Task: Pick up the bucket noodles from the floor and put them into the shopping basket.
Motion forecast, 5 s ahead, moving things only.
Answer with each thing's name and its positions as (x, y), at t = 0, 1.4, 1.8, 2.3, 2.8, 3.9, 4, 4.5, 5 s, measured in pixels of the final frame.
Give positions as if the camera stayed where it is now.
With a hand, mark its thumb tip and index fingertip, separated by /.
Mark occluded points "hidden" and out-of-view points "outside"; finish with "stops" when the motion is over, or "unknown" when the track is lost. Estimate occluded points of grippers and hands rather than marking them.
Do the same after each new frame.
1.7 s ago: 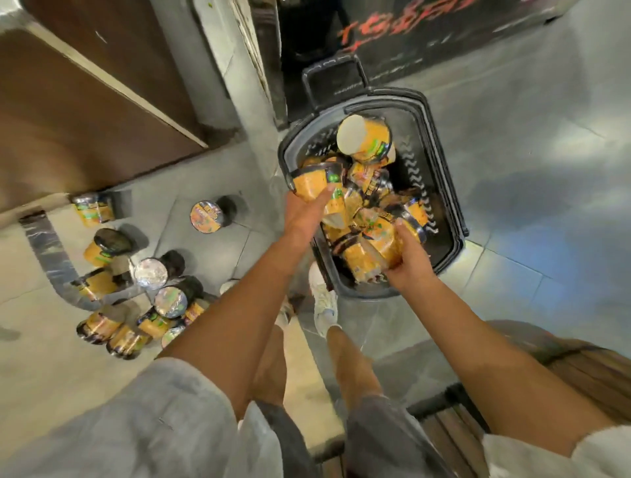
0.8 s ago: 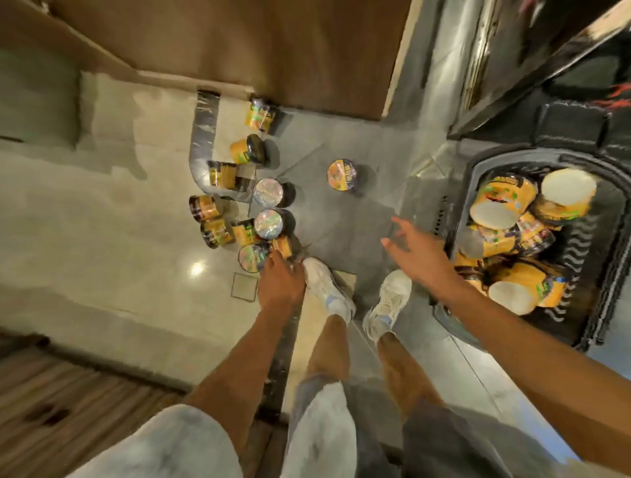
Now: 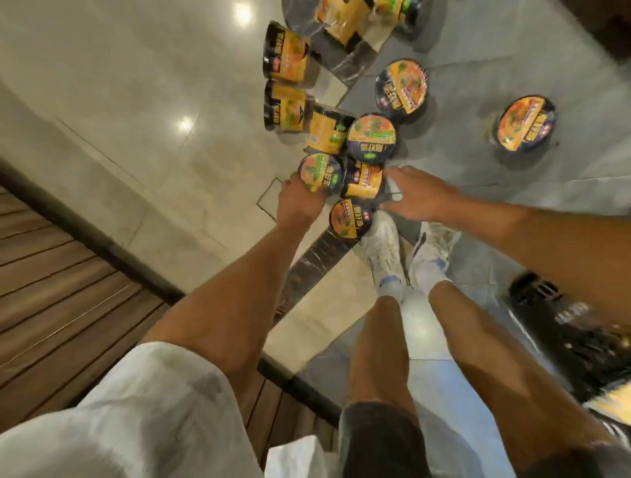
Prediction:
yellow noodle cup with green label: (328, 130) (442, 196) (625, 340) outside outside stops
yellow noodle cup with red label: (363, 179) (560, 241) outside outside outside stops
yellow noodle cup with green label: (372, 138) (372, 138) (372, 138) (372, 138) (372, 138) (372, 138) (372, 138) (369, 120) (364, 100)
yellow noodle cup with red label: (401, 90) (401, 90) (401, 90) (401, 90) (401, 90) (401, 90) (401, 90) (408, 76) (403, 50)
left hand: (322, 185)/(299, 182) (458, 233)/(437, 209) outside/(606, 344) outside outside (427, 244)/(397, 229) (416, 224)/(393, 206) (382, 156)/(351, 137) (388, 120)/(351, 114)
right hand: (375, 207)/(382, 172) (576, 259)/(580, 245) outside outside outside (510, 207)/(524, 174) (474, 176)/(491, 143) (412, 120)/(432, 66) (394, 81)/(419, 52)

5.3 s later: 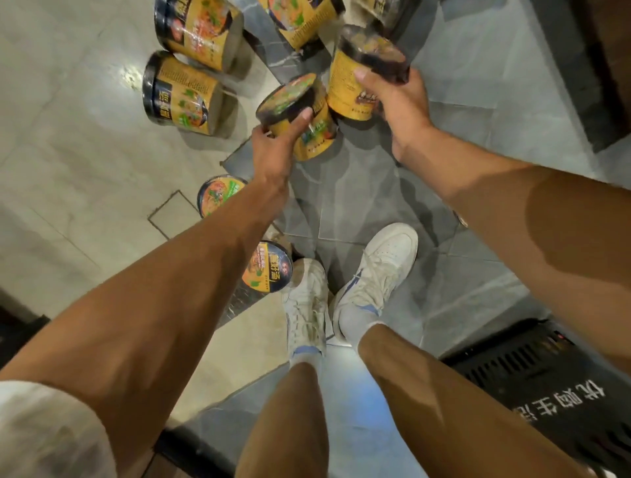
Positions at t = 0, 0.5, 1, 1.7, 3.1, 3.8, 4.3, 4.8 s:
yellow noodle cup with green label: (298, 116) (340, 213) outside outside outside stops
yellow noodle cup with red label: (367, 73) (468, 205) outside outside outside stops
yellow noodle cup with red label: (301, 18) (301, 18) (301, 18) (301, 18) (301, 18) (301, 18) (301, 18) outside
left hand: (313, 115)/(283, 120) (350, 207)/(344, 202) outside outside outside (289, 387)/(244, 286) (266, 60)/(226, 15) (322, 26)/outside
right hand: (355, 71)/(382, 68) (486, 197)/(486, 194) outside outside outside outside/(600, 385) outside (360, 13)/outside

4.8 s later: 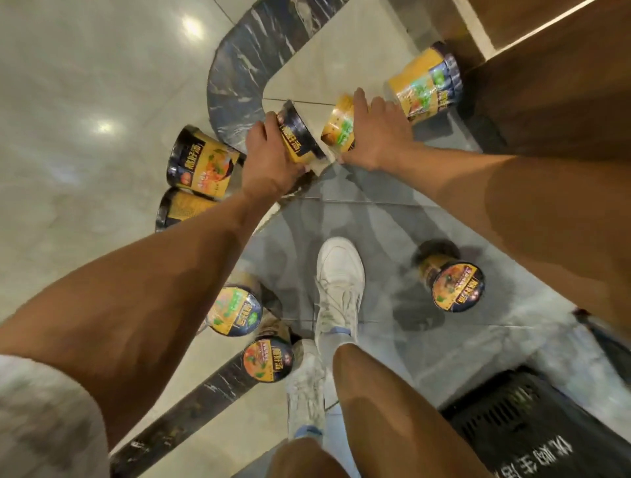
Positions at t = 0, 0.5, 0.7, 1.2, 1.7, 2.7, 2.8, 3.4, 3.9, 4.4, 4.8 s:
yellow noodle cup with red label: (294, 135) (305, 197) (330, 268) outside outside outside outside outside stops
yellow noodle cup with green label: (345, 124) (383, 194) (437, 283) outside outside outside stops
left hand: (309, 167)/(274, 118) (332, 205)/(269, 181) (373, 298)/(306, 262) outside outside outside outside outside outside (210, 420)/(174, 372) (245, 341)/(216, 297)
right hand: (340, 156)/(364, 90) (362, 207)/(407, 179) (420, 305)/(460, 276) outside outside outside outside outside outside (284, 437)/(310, 375) (261, 377)/(288, 324)

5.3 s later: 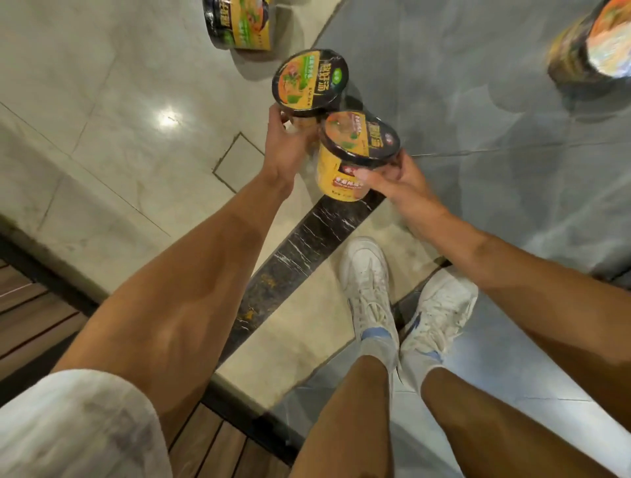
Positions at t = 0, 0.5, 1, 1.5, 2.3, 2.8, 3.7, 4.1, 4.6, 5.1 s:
yellow noodle cup with green label: (310, 86) (515, 170) hidden hidden outside outside stops
yellow noodle cup with red label: (355, 154) outside hidden hidden outside hidden hidden hidden hidden hidden
yellow noodle cup with green label: (239, 23) (239, 23) (239, 23) (239, 23) (239, 23) (239, 23) (239, 23) (239, 23) (244, 8) (255, 35)
left hand: (326, 130)/(299, 108) (567, 198)/(500, 166) unknown
right hand: (353, 175)/(370, 148) outside unknown

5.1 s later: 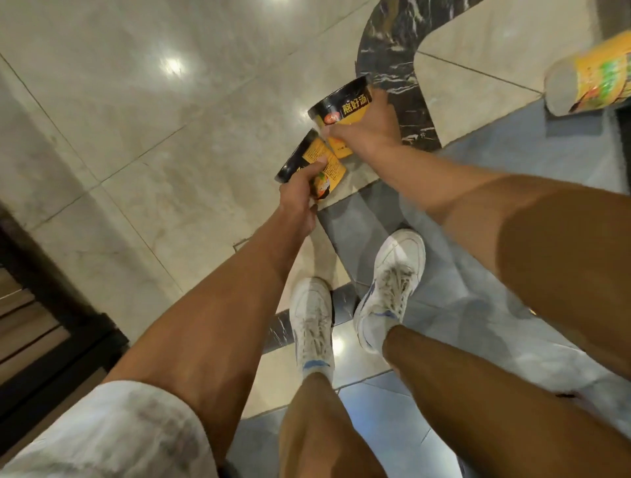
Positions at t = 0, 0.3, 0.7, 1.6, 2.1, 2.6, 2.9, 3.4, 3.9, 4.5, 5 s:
yellow noodle cup with green label: (312, 166) (299, 199) (428, 340) outside outside outside outside outside outside outside outside
yellow noodle cup with red label: (344, 116) (381, 174) (547, 377) outside outside outside outside outside outside outside outside
left hand: (330, 166)/(324, 167) (323, 212)/(312, 210) outside/(524, 441) outside outside outside outside outside outside outside outside
right hand: (323, 130)/(367, 96) (362, 179)/(405, 172) outside/(611, 432) outside outside outside outside outside outside outside outside

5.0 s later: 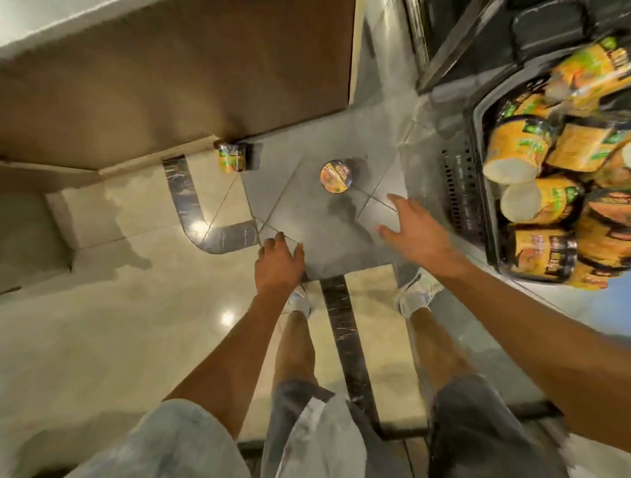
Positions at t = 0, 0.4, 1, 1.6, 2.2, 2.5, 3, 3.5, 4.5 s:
yellow noodle cup with green label: (232, 157) (232, 157) (229, 159) (250, 174) (345, 180) (482, 175) (625, 168) outside outside
yellow noodle cup with red label: (336, 176) (336, 176) (335, 174) (318, 179) (435, 210) (587, 245) outside outside outside
left hand: (298, 243)/(280, 234) (254, 212)/(240, 209) (245, 168)/(232, 170) (257, 181)/(248, 183) (348, 196)/(333, 187) (484, 198)/(460, 181) (630, 190)/(586, 146) (611, 200)/(621, 151) (612, 135)/(573, 129)
right hand: (378, 229)/(390, 198) (339, 222)/(362, 193) (323, 191)/(346, 178) (314, 181)/(325, 178) (429, 212)/(430, 212) (591, 239)/(554, 235) outside outside outside

